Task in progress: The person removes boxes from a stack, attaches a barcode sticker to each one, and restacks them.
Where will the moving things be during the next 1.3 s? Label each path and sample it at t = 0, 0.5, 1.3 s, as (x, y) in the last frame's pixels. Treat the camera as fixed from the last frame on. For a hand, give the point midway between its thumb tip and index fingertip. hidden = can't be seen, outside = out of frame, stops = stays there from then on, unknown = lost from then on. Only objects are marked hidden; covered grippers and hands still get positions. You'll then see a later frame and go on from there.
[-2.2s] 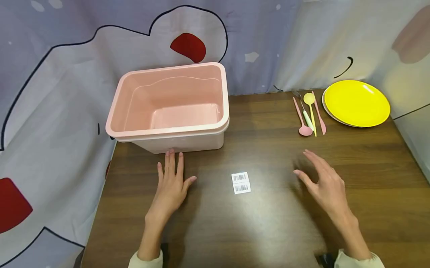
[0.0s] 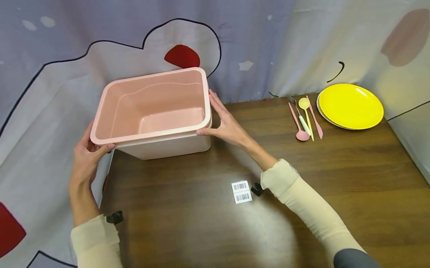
pink plastic box: (155, 108) (153, 106) (130, 84)
left hand: (107, 131) (101, 129) (68, 110)
right hand: (200, 112) (199, 109) (195, 94)

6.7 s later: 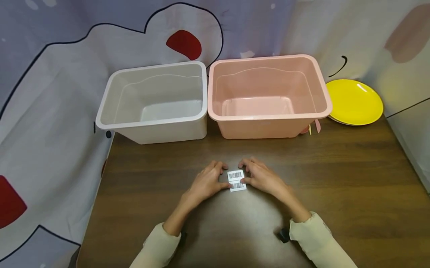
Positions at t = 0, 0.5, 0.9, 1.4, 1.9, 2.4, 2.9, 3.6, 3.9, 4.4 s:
white barcode sticker: (236, 175) (237, 180) (238, 176) (239, 167) (239, 161) (236, 162) (236, 161) (236, 162) (236, 162) (241, 163)
white barcode sticker: (238, 186) (239, 190) (239, 187) (240, 178) (239, 172) stops
pale blue sticker backing sheet: (236, 180) (238, 185) (239, 181) (239, 172) (239, 167) stops
left hand: (228, 176) (228, 181) (228, 180) (230, 173) (230, 167) (230, 163) (232, 162) (232, 164) (231, 164) (229, 168)
right hand: (238, 174) (241, 177) (241, 174) (243, 164) (243, 159) (236, 163) (233, 162) (236, 163) stops

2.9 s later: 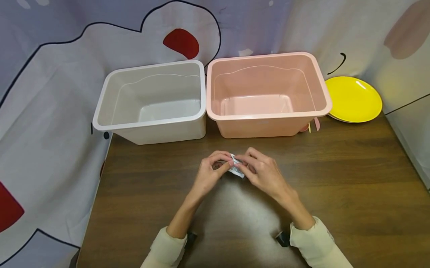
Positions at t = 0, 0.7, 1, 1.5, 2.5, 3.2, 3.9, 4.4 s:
white barcode sticker: (236, 161) (235, 161) (236, 161) (241, 163) (252, 146) (245, 151) (238, 155) (226, 157)
white barcode sticker: (237, 172) (237, 172) (237, 171) (237, 172) (229, 176) (225, 181) stops
pale blue sticker backing sheet: (236, 167) (237, 167) (236, 167) (236, 167) (229, 170) (222, 178) stops
left hand: (231, 162) (231, 164) (231, 164) (229, 168) (220, 173) (230, 163) (230, 158) (218, 159)
right hand: (233, 162) (236, 163) (237, 162) (238, 162) (257, 146) (250, 150) (233, 164) (234, 158)

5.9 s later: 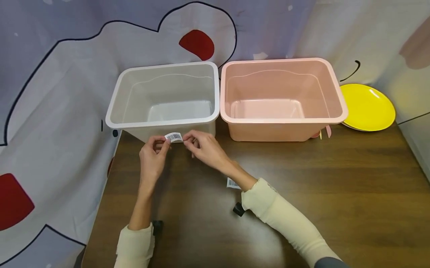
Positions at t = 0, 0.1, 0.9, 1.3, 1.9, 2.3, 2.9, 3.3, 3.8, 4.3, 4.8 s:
white barcode sticker: (174, 138) (172, 137) (168, 132) stops
white barcode sticker: (232, 184) (232, 184) (232, 184) (232, 184) (232, 184) (232, 184) (232, 184) (235, 184) (236, 188) (240, 172) (242, 166)
pale blue sticker backing sheet: (232, 182) (232, 182) (232, 182) (232, 182) (232, 182) (232, 182) (232, 182) (239, 178) (238, 180) (243, 164) (244, 160)
left hand: (166, 140) (164, 138) (162, 132) (160, 132) (164, 134) (171, 139) (220, 167) (227, 173) (229, 175) (233, 168) (234, 162)
right hand: (182, 143) (180, 141) (177, 138) (178, 140) (173, 138) (184, 145) (239, 170) (242, 179) (240, 178) (246, 163) (243, 162)

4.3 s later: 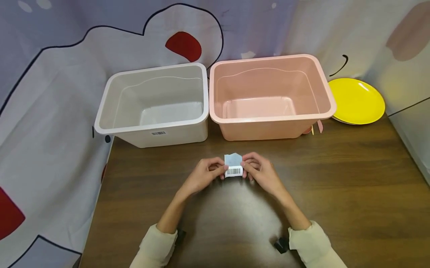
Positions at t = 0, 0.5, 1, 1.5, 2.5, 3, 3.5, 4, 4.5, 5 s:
white barcode sticker: (234, 171) (235, 166) (237, 167) (235, 169) (236, 169) (233, 173) (233, 175) (234, 180) (233, 178) (242, 176)
pale blue sticker backing sheet: (233, 164) (233, 160) (233, 161) (232, 161) (233, 164) (229, 167) (224, 173) (219, 172) (212, 173) (212, 173)
left hand: (225, 168) (226, 162) (227, 163) (226, 164) (228, 164) (226, 166) (218, 170) (210, 169) (204, 171) (233, 172)
right hand: (239, 162) (235, 162) (231, 165) (231, 167) (232, 167) (232, 170) (230, 175) (232, 178) (236, 177) (241, 173)

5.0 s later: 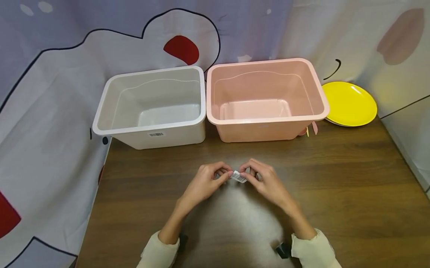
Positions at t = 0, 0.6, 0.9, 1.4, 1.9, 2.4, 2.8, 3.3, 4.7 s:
white barcode sticker: (239, 176) (243, 163) (248, 158) (254, 144) (256, 135) (257, 130) stops
left hand: (230, 172) (232, 163) (237, 159) (241, 147) (245, 142) (249, 138) stops
right hand: (237, 173) (249, 163) (254, 159) (260, 145) (262, 134) (262, 132) (263, 132) (268, 130) (260, 134)

